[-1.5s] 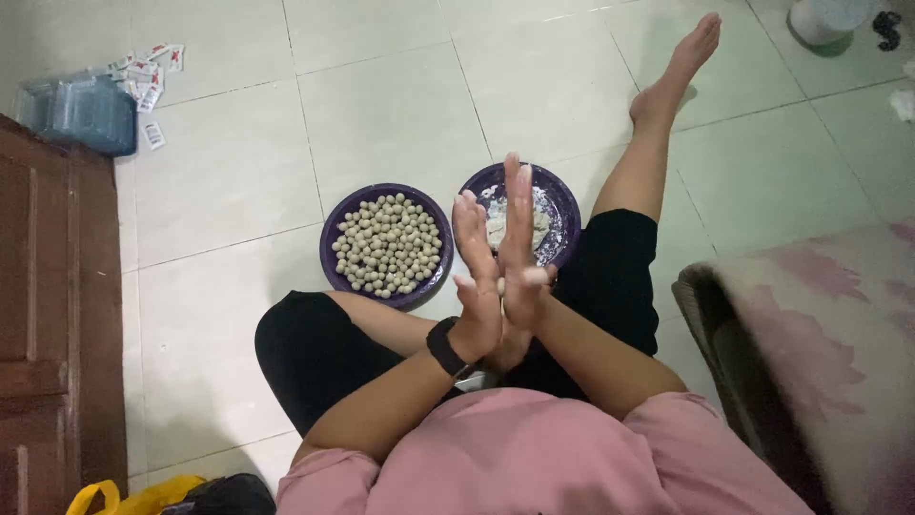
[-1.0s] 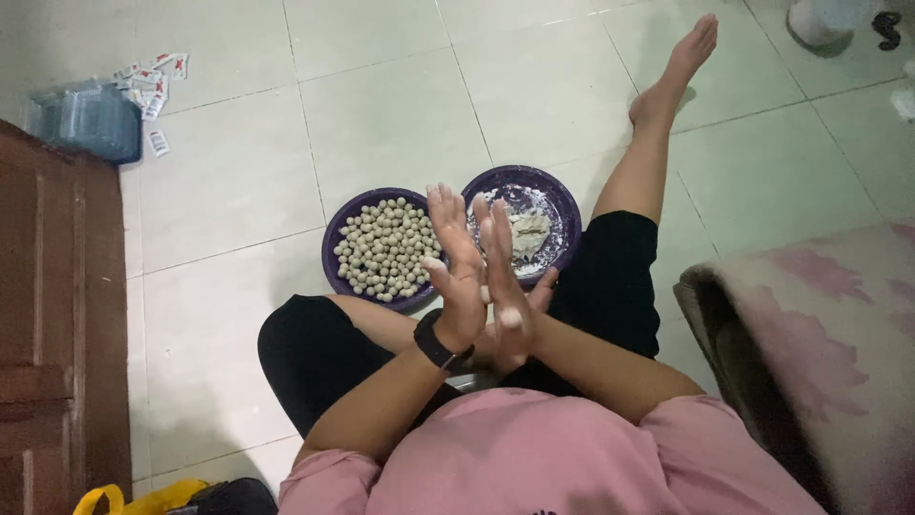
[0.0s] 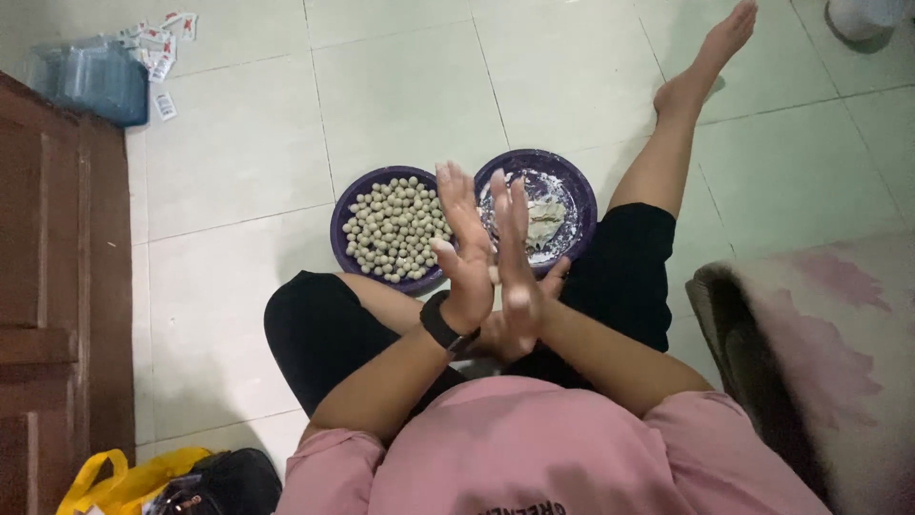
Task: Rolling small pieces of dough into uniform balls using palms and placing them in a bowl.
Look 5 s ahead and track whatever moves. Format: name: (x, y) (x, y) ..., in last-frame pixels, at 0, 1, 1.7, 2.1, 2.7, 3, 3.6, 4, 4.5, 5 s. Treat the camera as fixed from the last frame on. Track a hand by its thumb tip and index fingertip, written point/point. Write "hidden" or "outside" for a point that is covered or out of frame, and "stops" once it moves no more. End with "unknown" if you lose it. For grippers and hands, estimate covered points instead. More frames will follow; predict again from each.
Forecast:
small dough ball: (493, 273) (466, 235) (467, 216) (451, 214) (354, 197) hidden hidden hidden hidden hidden
left hand: (434, 256)/(438, 170) (407, 229)/(405, 156) (414, 205)/(418, 144) (414, 193)/(413, 161) (299, 200)/(315, 165) (285, 203)/(307, 170) (449, 177)/(440, 161) (530, 202)/(524, 194) (518, 221)/(511, 221) (512, 228)/(507, 196)
right hand: (544, 272)/(530, 176) (485, 229)/(467, 168) (479, 200)/(460, 155) (451, 175)/(434, 141) (345, 150)/(335, 133) (333, 157)/(328, 136) (569, 154)/(567, 151) (561, 204)/(557, 198) (533, 224)/(527, 216) (529, 225)/(526, 217)

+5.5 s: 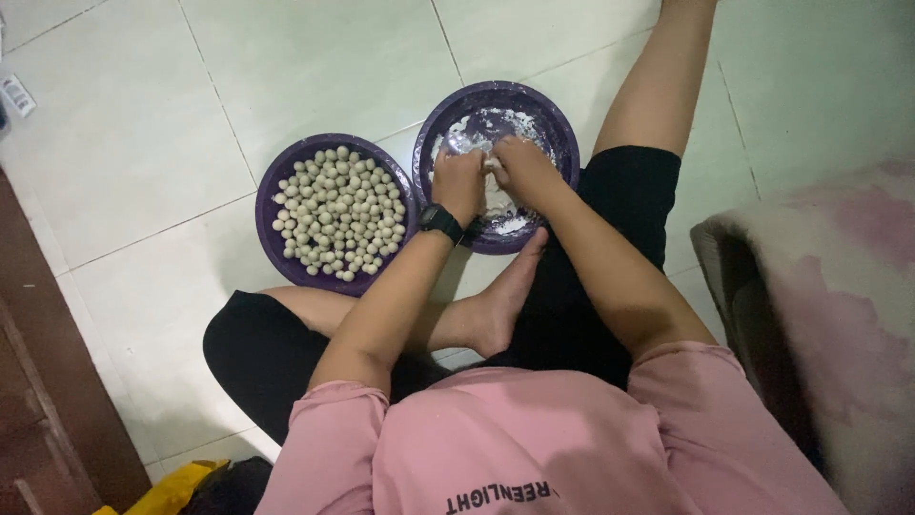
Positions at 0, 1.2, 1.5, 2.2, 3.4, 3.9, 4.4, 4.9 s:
small dough ball: hidden (504, 210) (498, 260) (437, 298) hidden (494, 250) (485, 251) (485, 224)
left hand: (485, 169)/(480, 166) (497, 225)/(488, 206) (492, 250)/(459, 181) (386, 233)/(439, 185) (452, 240)/(475, 178) (428, 234)/(475, 132) (425, 219)/(467, 122) (476, 197)/(473, 150)
right hand: (495, 167)/(495, 158) (508, 210)/(522, 186) (493, 271)/(494, 250) (433, 304)/(432, 284) (504, 284)/(471, 169) (545, 234)/(521, 118) (562, 231)/(550, 113) (525, 201)/(531, 137)

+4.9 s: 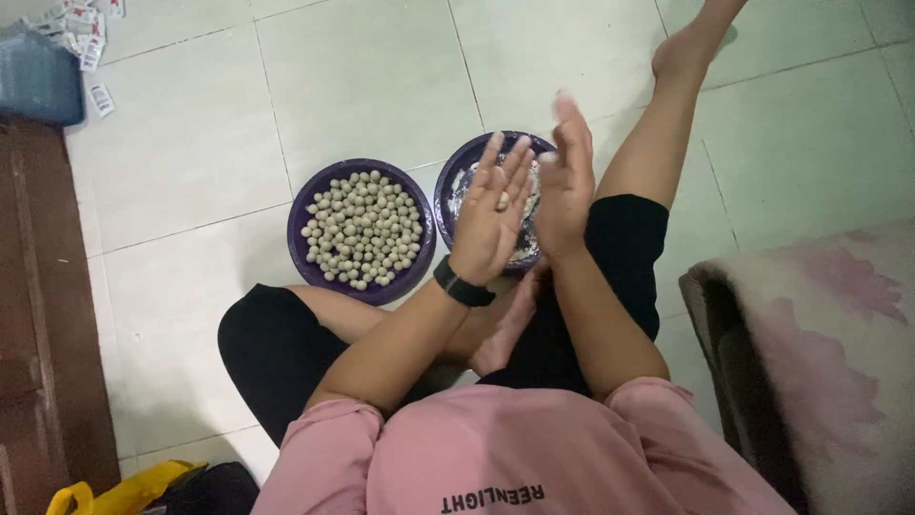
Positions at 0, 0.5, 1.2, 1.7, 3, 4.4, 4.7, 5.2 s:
small dough ball: (502, 202) (494, 214) (498, 223) (463, 241) (438, 264) (453, 255) (466, 239) (460, 240)
left hand: (498, 172)/(498, 137) (453, 185)/(488, 139) (460, 187)/(474, 145) (422, 185)/(475, 149) (383, 196)/(408, 156) (389, 230)/(404, 155) (392, 189)/(404, 139) (428, 228)/(425, 139)
right hand: (543, 164)/(552, 115) (495, 222)/(499, 208) (494, 226)/(507, 223) (465, 251)/(472, 240) (435, 260)/(422, 240) (471, 230)/(458, 140) (479, 222)/(478, 135) (505, 225)/(471, 122)

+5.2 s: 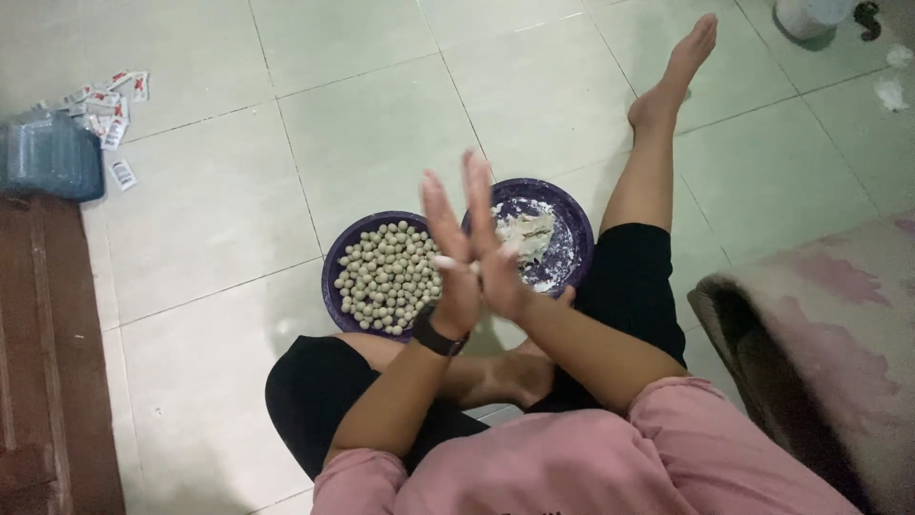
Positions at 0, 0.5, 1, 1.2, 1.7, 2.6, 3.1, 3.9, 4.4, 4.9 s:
small dough ball: (475, 267) (464, 267) (470, 268) (455, 288) (475, 265) (460, 274) (461, 267) (464, 267) (467, 270) (471, 266)
left hand: (444, 259)/(430, 181) (444, 222)/(404, 186) (441, 253)/(407, 200) (408, 258)/(382, 193) (438, 265)/(420, 198) (419, 268)/(397, 193) (410, 270)/(407, 182) (413, 274)/(412, 183) (421, 284)/(407, 189) (406, 289)/(402, 196)
right hand: (519, 246)/(476, 162) (514, 229)/(478, 151) (477, 241)/(450, 168) (481, 246)/(459, 178) (501, 224)/(478, 156) (500, 257)/(464, 163) (499, 240)/(466, 148) (497, 232)/(478, 152) (508, 238)/(484, 146) (490, 242)/(450, 158)

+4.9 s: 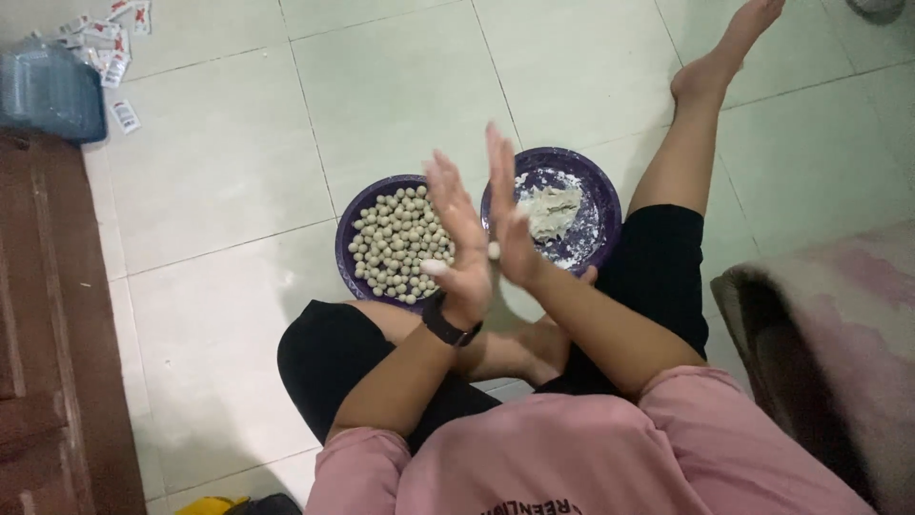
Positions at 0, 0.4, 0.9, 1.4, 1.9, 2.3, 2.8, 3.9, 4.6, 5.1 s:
small dough ball: (493, 250) (492, 251) (482, 282) (514, 280) (505, 301) (519, 294) (509, 286) (522, 278) (513, 283) (523, 275)
left hand: (424, 271)/(423, 170) (421, 263)/(417, 175) (419, 271)/(418, 181) (454, 281)/(452, 193) (451, 282)/(436, 186) (462, 290)/(454, 197) (453, 257)/(460, 168) (454, 277)/(467, 177) (451, 279)/(465, 177) (451, 285)/(466, 181)
right hand: (516, 226)/(477, 132) (524, 216)/(490, 129) (523, 276)/(487, 173) (546, 254)/(519, 159) (536, 309)/(507, 197) (555, 286)/(524, 175) (556, 276)/(524, 169) (562, 257)/(548, 154) (568, 261)/(540, 150) (560, 249)/(542, 152)

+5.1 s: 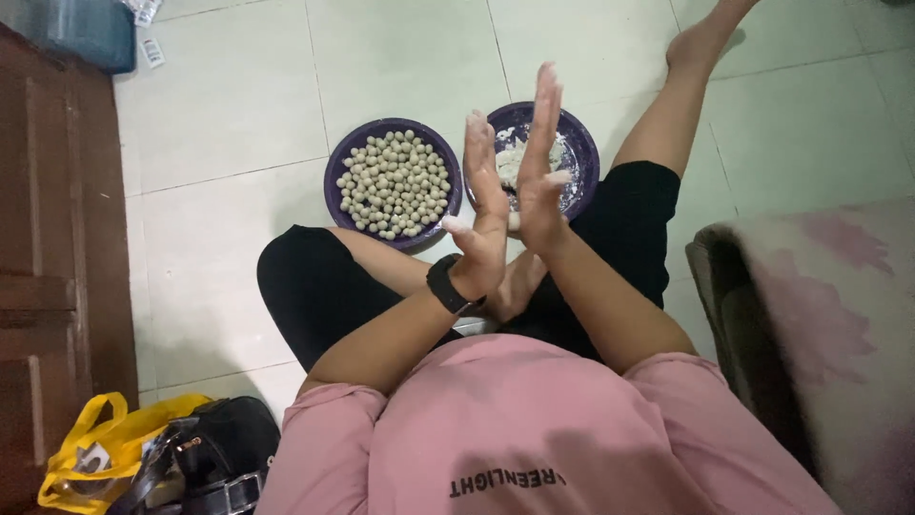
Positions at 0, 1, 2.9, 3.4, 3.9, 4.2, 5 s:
small dough ball: (513, 220) (515, 224) (518, 220) (495, 225) (455, 196) (416, 198) (399, 188)
left hand: (441, 222)/(466, 123) (457, 235)/(468, 121) (442, 227)/(459, 120) (434, 225)/(449, 127) (405, 197)/(418, 125) (358, 177)/(381, 129) (344, 175)/(370, 150)
right hand: (552, 195)/(544, 96) (559, 238)/(548, 101) (578, 206)/(556, 101) (554, 190)/(533, 103) (482, 162)/(466, 95) (425, 146)/(408, 112) (402, 131)/(395, 104)

